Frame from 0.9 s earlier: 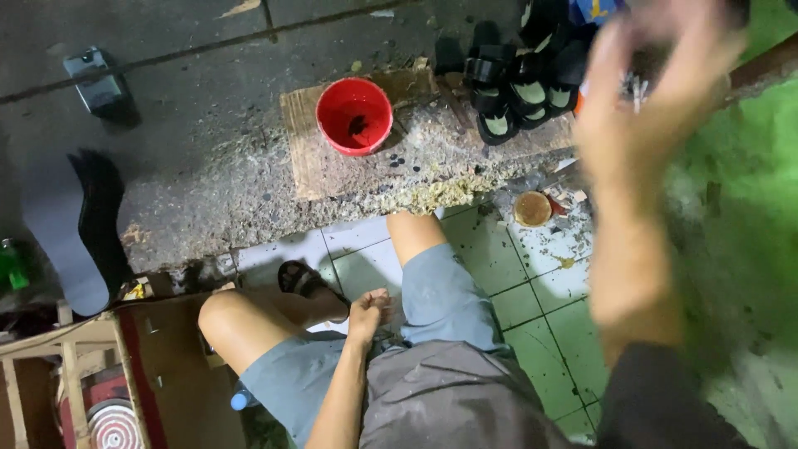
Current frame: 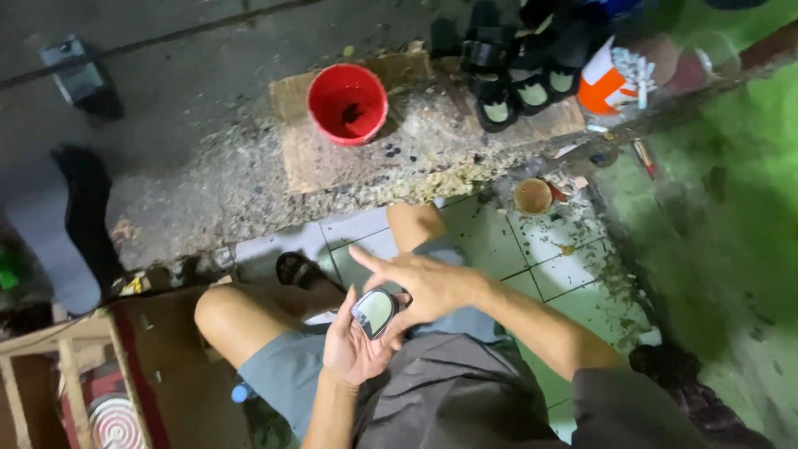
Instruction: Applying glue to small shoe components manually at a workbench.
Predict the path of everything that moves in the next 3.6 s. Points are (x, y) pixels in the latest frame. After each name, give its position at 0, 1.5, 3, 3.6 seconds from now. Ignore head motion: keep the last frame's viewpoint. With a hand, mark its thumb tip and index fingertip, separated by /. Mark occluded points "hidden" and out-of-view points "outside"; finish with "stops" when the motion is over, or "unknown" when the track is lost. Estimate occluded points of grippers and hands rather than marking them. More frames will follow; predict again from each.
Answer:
small black shoe heel piece with pale green inset: (374, 312) (331, 285) (347, 291) (351, 290)
left hand: (351, 294)/(403, 305) (357, 304)/(317, 285) (322, 272)/(359, 287) (330, 265)/(357, 285)
right hand: (381, 325)/(354, 256) (334, 319)/(322, 264) (371, 336)/(332, 296) (369, 333)/(354, 256)

